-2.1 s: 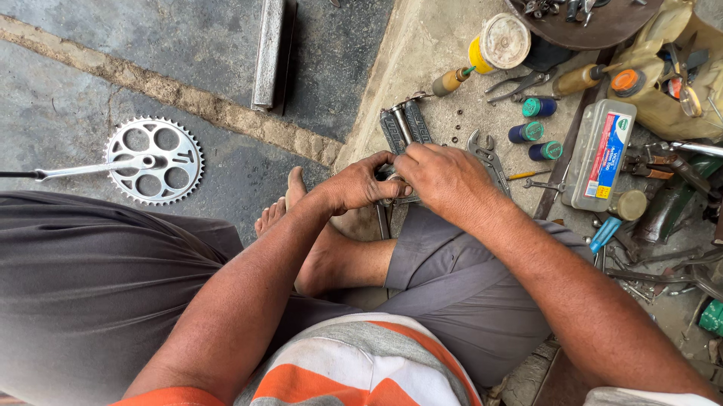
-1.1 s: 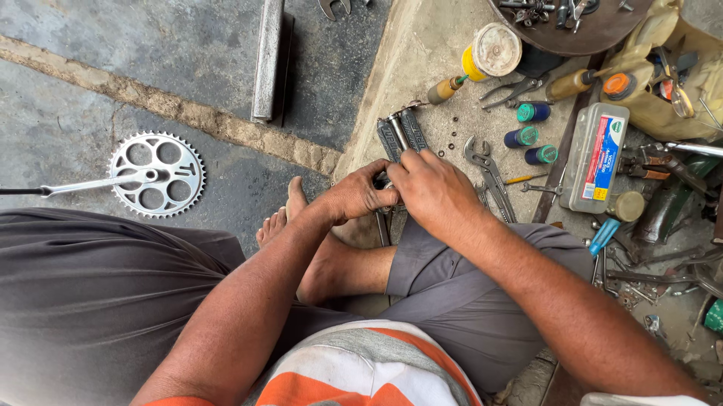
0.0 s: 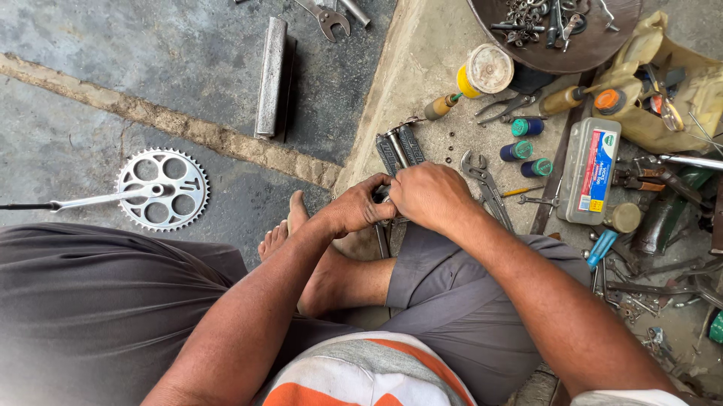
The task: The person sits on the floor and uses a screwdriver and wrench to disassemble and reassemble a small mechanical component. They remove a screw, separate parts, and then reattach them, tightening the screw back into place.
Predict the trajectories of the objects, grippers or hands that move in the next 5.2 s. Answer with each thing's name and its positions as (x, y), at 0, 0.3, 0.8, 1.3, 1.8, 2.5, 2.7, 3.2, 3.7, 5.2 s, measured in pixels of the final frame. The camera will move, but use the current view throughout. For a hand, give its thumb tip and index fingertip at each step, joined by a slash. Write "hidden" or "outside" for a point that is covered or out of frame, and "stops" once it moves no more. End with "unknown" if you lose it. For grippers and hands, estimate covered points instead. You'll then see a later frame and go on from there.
bicycle pedal with crank arm: (382, 194) (381, 194) (388, 195) (395, 200) (391, 196) stops
small silver wrench: hidden hidden hidden hidden (404, 189) (405, 198) (400, 204) (403, 175) (403, 202) (396, 227)
left hand: (399, 214)/(396, 185) (401, 215)/(395, 185) (403, 213)/(395, 184) (413, 220)/(403, 181) (408, 219)/(397, 184) stops
right hand: (396, 187)/(410, 190) (395, 185)/(409, 188) (404, 181)/(418, 186) (432, 197)/(429, 189) (415, 181)/(412, 177) (412, 235)/(412, 204) (388, 238)/(393, 224) (402, 131)/(405, 119) (407, 240)/(406, 218) (394, 232)/(393, 243)

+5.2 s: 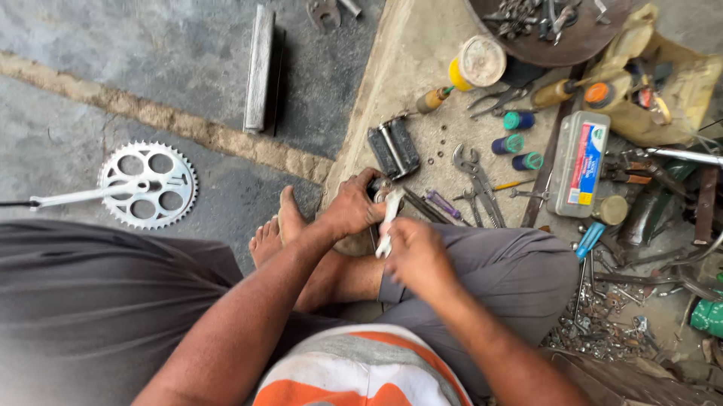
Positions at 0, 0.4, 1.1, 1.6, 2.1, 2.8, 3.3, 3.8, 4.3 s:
small silver wrench: (389, 222) (443, 191) (411, 198) (404, 203) (412, 207) (404, 196) (406, 200) (401, 208) (451, 225)
left hand: (400, 209)/(381, 181) (392, 216)/(393, 175) (397, 214)/(392, 194) (392, 210)/(391, 191) (395, 212)/(397, 194) (399, 211)/(395, 193) (395, 209)/(396, 190) (394, 209)/(395, 191) (395, 303)/(383, 265)
right hand: (386, 227)/(386, 238) (439, 196)/(430, 192) (418, 197)/(416, 191) (411, 206)/(411, 220) (420, 214)/(419, 206) (406, 190)/(408, 187) (414, 197)/(418, 202) (403, 215)/(389, 229) (449, 231)/(441, 245)

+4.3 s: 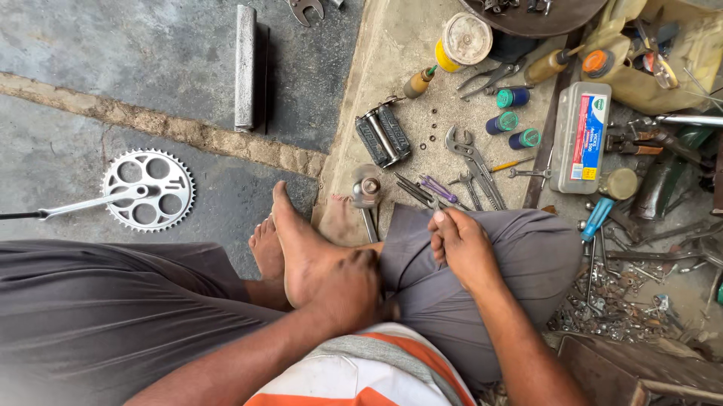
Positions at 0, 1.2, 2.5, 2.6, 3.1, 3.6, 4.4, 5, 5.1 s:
small silver wrench: (439, 208) (409, 203) (392, 179) (391, 178) (391, 178) (387, 182) (416, 211) (391, 194) (390, 191)
left hand: (385, 289)/(372, 251) (367, 199)/(371, 177) (377, 194)/(382, 174) (377, 191)/(381, 175) (376, 191)/(380, 171) (379, 187)/(377, 169) (376, 214)/(369, 156) (378, 214)/(383, 186) (377, 213)/(381, 186)
right hand: (437, 213)/(431, 229) (415, 201)/(409, 202) (399, 182)/(402, 170) (399, 182)/(401, 168) (397, 183)/(405, 176) (389, 184)/(397, 195) (416, 219)/(419, 217) (399, 191)/(398, 187) (396, 188)/(396, 182)

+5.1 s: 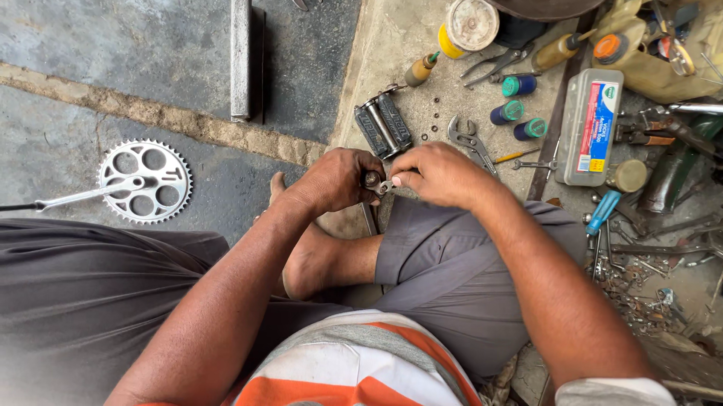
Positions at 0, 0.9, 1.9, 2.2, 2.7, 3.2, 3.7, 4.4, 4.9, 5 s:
small silver wrench: (389, 185) (407, 160) (387, 175) (392, 179) (387, 188) (398, 175) (395, 173) (391, 178) stops
left hand: (376, 207)/(379, 179) (380, 195)/(385, 172) (383, 193)/(385, 169) (380, 189)/(383, 168) (378, 187)/(381, 167) (384, 195)/(380, 173) (379, 190)/(381, 169) stops
right hand: (395, 182)/(394, 175) (412, 150)/(415, 141) (395, 177)/(406, 161) (397, 184)/(411, 184) (384, 197)/(380, 214) (405, 175)/(406, 173) (405, 173)/(406, 183) (397, 174)/(405, 181) (398, 182)/(404, 195) (397, 183)/(401, 198)

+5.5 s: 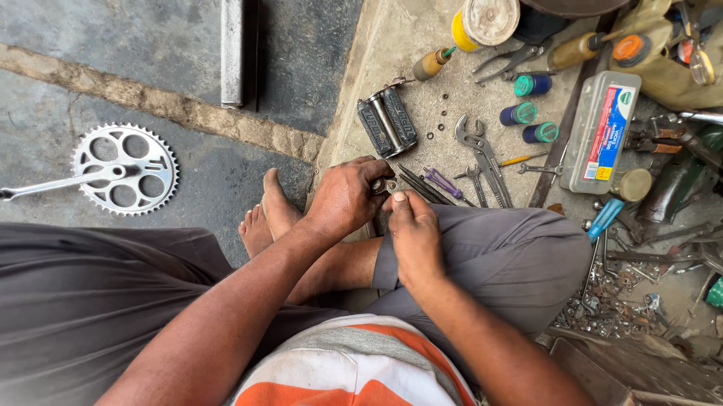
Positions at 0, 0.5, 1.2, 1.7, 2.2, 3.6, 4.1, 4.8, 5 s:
small silver wrench: (394, 189) (423, 202) (412, 163) (409, 166) (412, 170) (406, 199) (404, 200) (443, 195) hidden
left hand: (386, 195)/(386, 174) (375, 221)/(375, 151) (382, 205)/(385, 180) (387, 206)/(385, 184) (386, 203)/(384, 182) (388, 201)/(386, 178) (386, 199)/(385, 178) (383, 200)/(384, 179) (377, 202)/(386, 172)
right hand: (397, 193)/(387, 210) (427, 208)/(415, 210) (411, 163)/(421, 127) (405, 161)/(411, 146) (420, 154)/(425, 155) (421, 196)/(421, 211) (418, 202)/(413, 220) (443, 202)/(438, 204) (424, 206)/(424, 200)

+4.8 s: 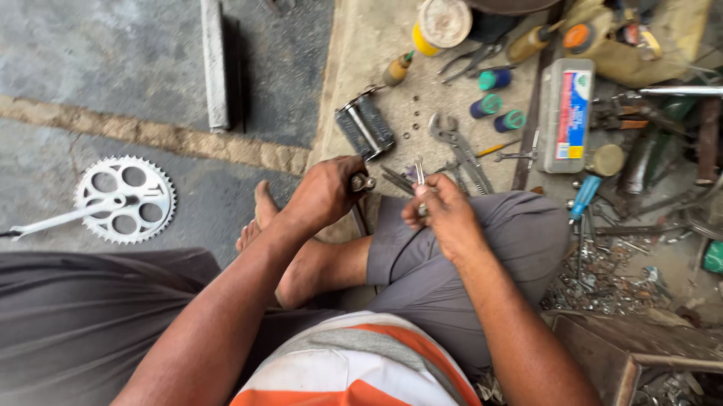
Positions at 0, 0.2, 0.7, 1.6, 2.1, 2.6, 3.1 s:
bicycle pedal with crank arm: (360, 183) (361, 183) (348, 187) (425, 186) (413, 182) (402, 178) (408, 176)
left hand: (364, 193)/(363, 174) (358, 196)/(363, 167) (331, 212)/(308, 185) (362, 194)/(357, 179) (353, 191)/(348, 175) stops
right hand: (421, 190)/(417, 192) (404, 196)/(403, 190) (348, 187)/(367, 180) (441, 211)/(457, 179) (442, 209)/(443, 182) (487, 182)/(460, 179) (484, 217)/(487, 177)

